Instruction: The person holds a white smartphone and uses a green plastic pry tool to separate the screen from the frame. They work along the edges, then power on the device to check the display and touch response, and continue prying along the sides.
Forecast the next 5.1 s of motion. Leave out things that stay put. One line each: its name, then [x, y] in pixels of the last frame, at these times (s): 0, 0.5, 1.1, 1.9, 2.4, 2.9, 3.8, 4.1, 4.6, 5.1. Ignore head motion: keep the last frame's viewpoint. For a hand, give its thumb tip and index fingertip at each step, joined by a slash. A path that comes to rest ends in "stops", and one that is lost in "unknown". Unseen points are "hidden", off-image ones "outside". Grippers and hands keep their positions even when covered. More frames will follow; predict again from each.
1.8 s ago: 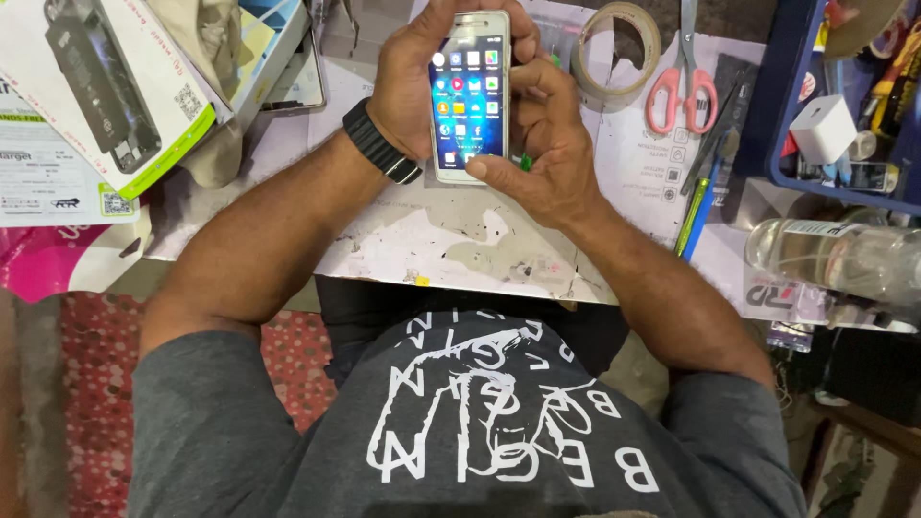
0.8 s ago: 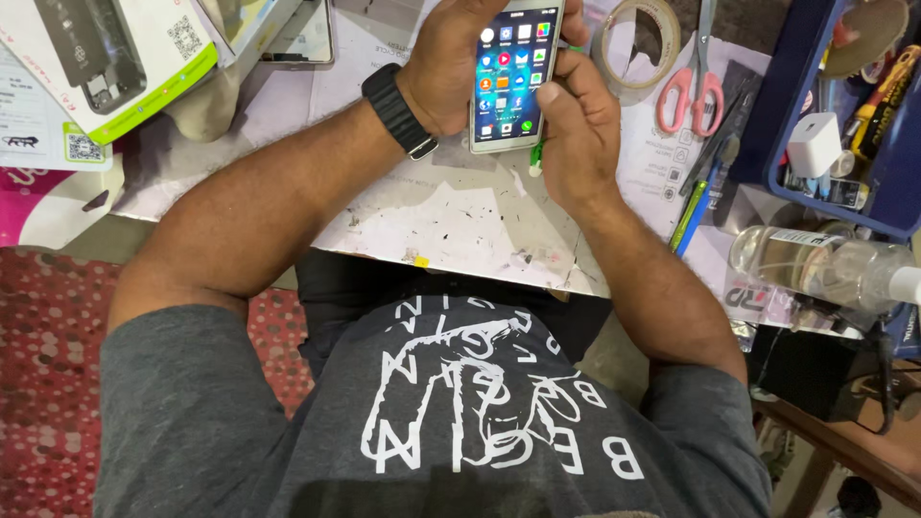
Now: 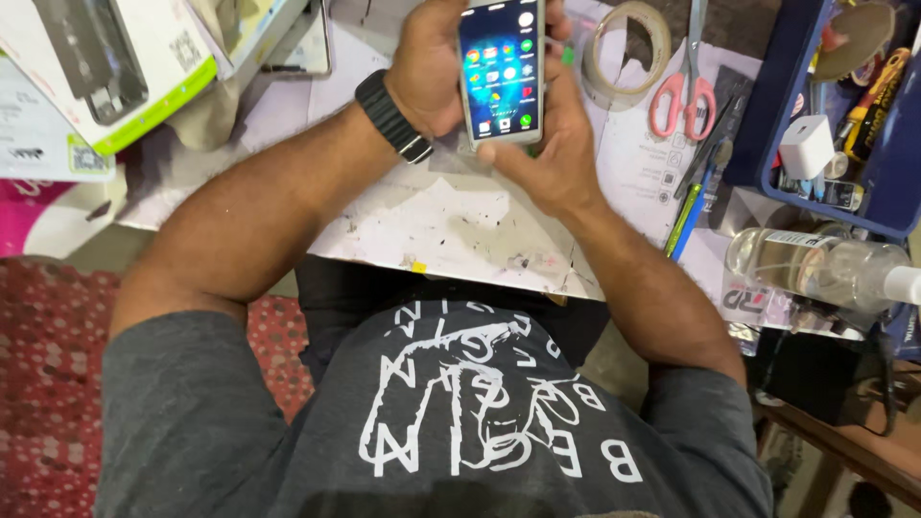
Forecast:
white smartphone: [501, 70] [519, 104] [513, 129] [521, 130] [515, 126] [511, 124] [514, 123] [511, 123] [515, 122] [519, 114]
left hand: outside/[543, 9] outside/[551, 55] [517, 41]/[542, 104] [545, 52]/[561, 102] [539, 45]/[564, 84] [531, 42]/[560, 84] [532, 38]/[564, 82] [525, 37]/[562, 83] [519, 60]/[552, 99] [515, 43]/[541, 86]
right hand: [488, 146]/[513, 67] [567, 102]/[482, 108] [555, 133]/[479, 115] [566, 126]/[492, 128] [560, 113]/[486, 118] [556, 111]/[484, 115] [558, 107]/[486, 109] [546, 141]/[477, 116] [492, 187]/[480, 120] [546, 143]/[487, 107]

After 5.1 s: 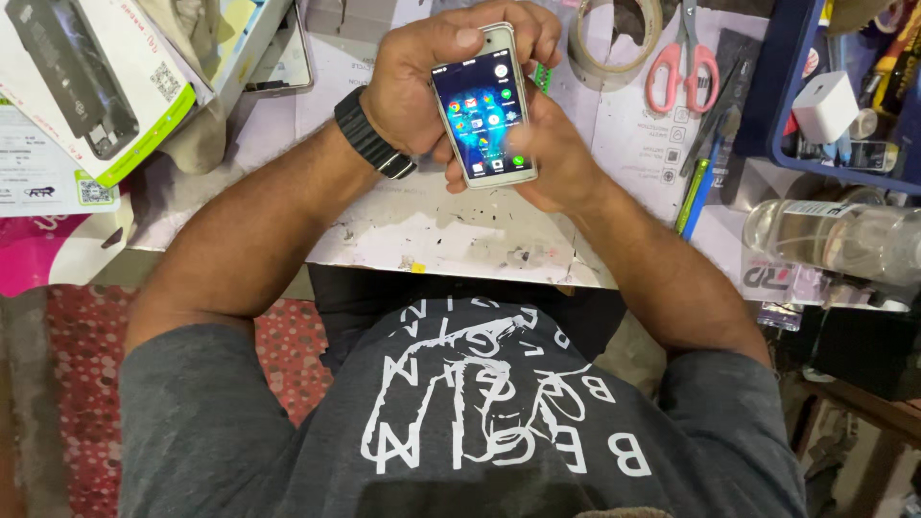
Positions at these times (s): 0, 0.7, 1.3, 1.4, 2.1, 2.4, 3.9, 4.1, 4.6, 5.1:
white smartphone: [485, 109] [485, 113] [486, 124] [487, 121] [485, 83] [476, 80] [482, 85] [481, 87] [497, 68] [519, 38]
left hand: [465, 38]/[505, 78] [466, 48]/[505, 84] [465, 60]/[507, 93] [466, 56]/[505, 90] outside/[516, 44] outside/[509, 40] [466, 14]/[509, 58] [453, 3]/[510, 41] outside/[505, 3] [496, 8]/outside
right hand: [515, 137]/[458, 103] [536, 96]/[447, 118] [532, 122]/[452, 107] [533, 115]/[452, 120] [525, 115]/[476, 67] [512, 126]/[466, 74] [507, 143]/[464, 80] [496, 139]/[466, 87] [506, 116]/[502, 42] [512, 91]/[539, 1]

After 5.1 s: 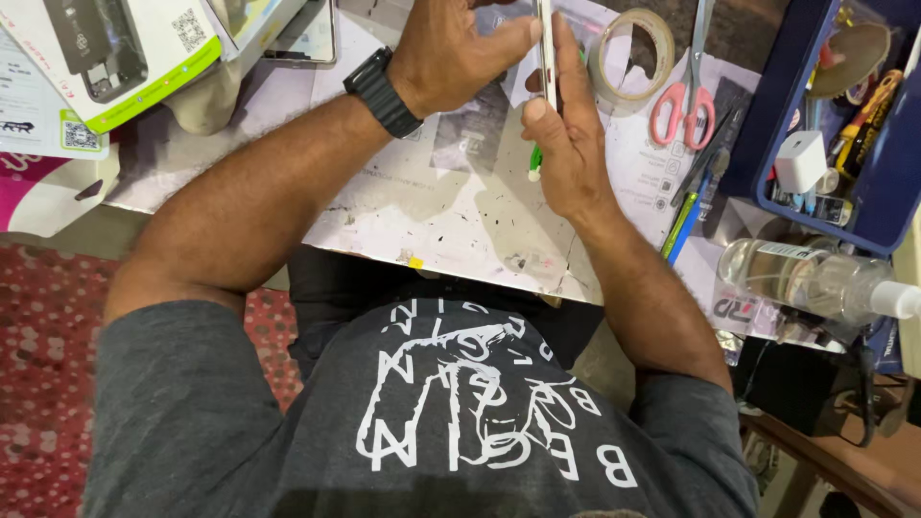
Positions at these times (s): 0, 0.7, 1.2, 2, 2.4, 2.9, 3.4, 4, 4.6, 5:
white smartphone: [545, 60] [533, 74] [495, 112] [483, 141] [484, 145] [483, 145] stops
left hand: [528, 30]/[521, 11] [520, 35]/[538, 1] [503, 41]/[523, 25] [511, 94]/[513, 78] [514, 95]/[515, 87] [513, 96]/[512, 91] [516, 96]/[511, 98] stops
right hand: [535, 107]/[566, 31] [518, 116]/[555, 38] [528, 129]/[487, 81] [526, 109]/[515, 111] [526, 112]/[517, 116] stops

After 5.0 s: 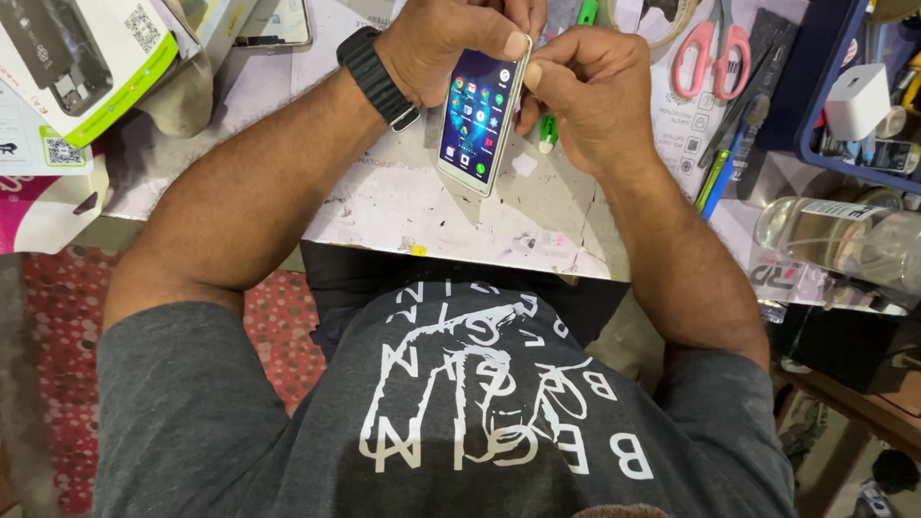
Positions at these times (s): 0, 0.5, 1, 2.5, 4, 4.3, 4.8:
left hand: [518, 49]/[510, 51] [516, 52]/[511, 52] [517, 49]/[514, 53] [525, 43]/[532, 42] [517, 42]/[515, 41] stops
right hand: [531, 66]/[526, 74] [529, 67]/[529, 76] [530, 65]/[528, 73] [533, 61]/[538, 78] [519, 87]/[518, 74] stops

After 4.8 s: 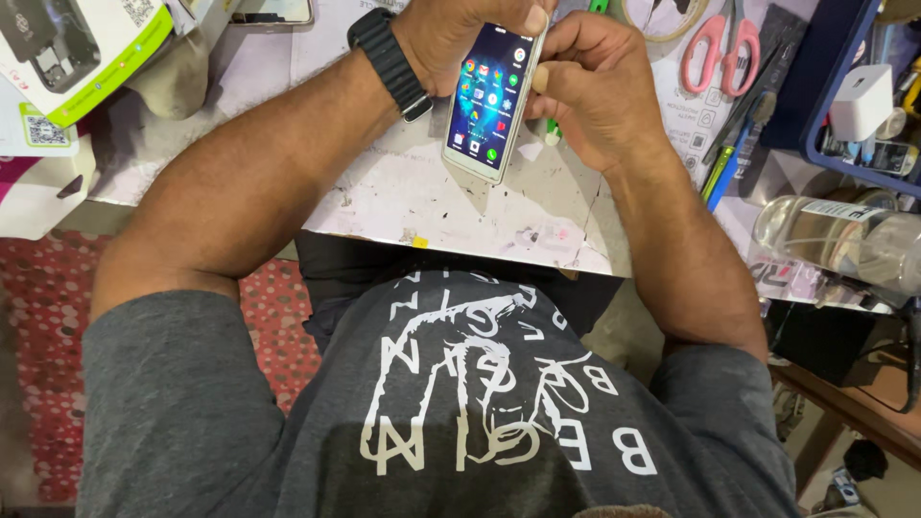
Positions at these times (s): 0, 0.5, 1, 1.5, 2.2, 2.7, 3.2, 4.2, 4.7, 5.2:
white smartphone: [492, 95] [490, 107] [494, 106] [491, 102] [488, 99] [487, 100] [490, 101] [500, 84] [525, 13] [564, 2]
left hand: [535, 22]/[535, 23] [527, 32]/[532, 42] [532, 33]/[539, 39] [534, 33]/[537, 42] [533, 33]/[539, 37] [530, 32]/[526, 38] [535, 32]/[531, 34] [539, 10]/[533, 14] outside unknown
right hand: [533, 69]/[536, 58] [528, 91]/[530, 71] [530, 92]/[534, 71] [530, 80]/[534, 66] [526, 74]/[528, 62] [528, 76]/[529, 67] [528, 76]/[531, 65] [564, 64]/[544, 48] [496, 116]/outside [531, 75]/outside

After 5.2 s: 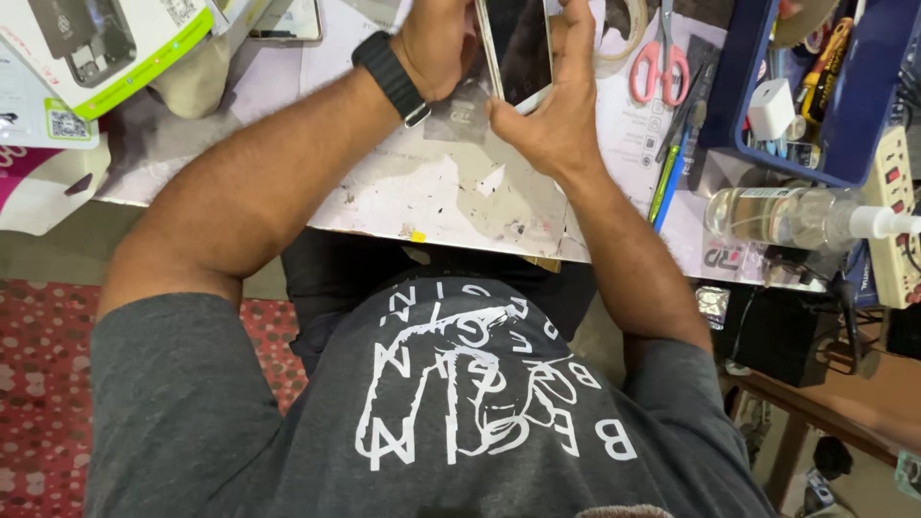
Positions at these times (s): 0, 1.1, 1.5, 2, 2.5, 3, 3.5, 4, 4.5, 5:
white smartphone: [515, 40] [563, 23] [552, 29] [548, 39] [531, 33] [535, 65] [539, 85] [540, 97] [533, 115] hidden
right hand: [492, 102]/outside [581, 93]/outside [572, 94]/outside [569, 82]/outside [547, 81]/[525, 1] [582, 26]/outside [554, 60]/[519, 29] [559, 62]/[515, 35] [545, 48]/[502, 53] [539, 58]/[505, 56]

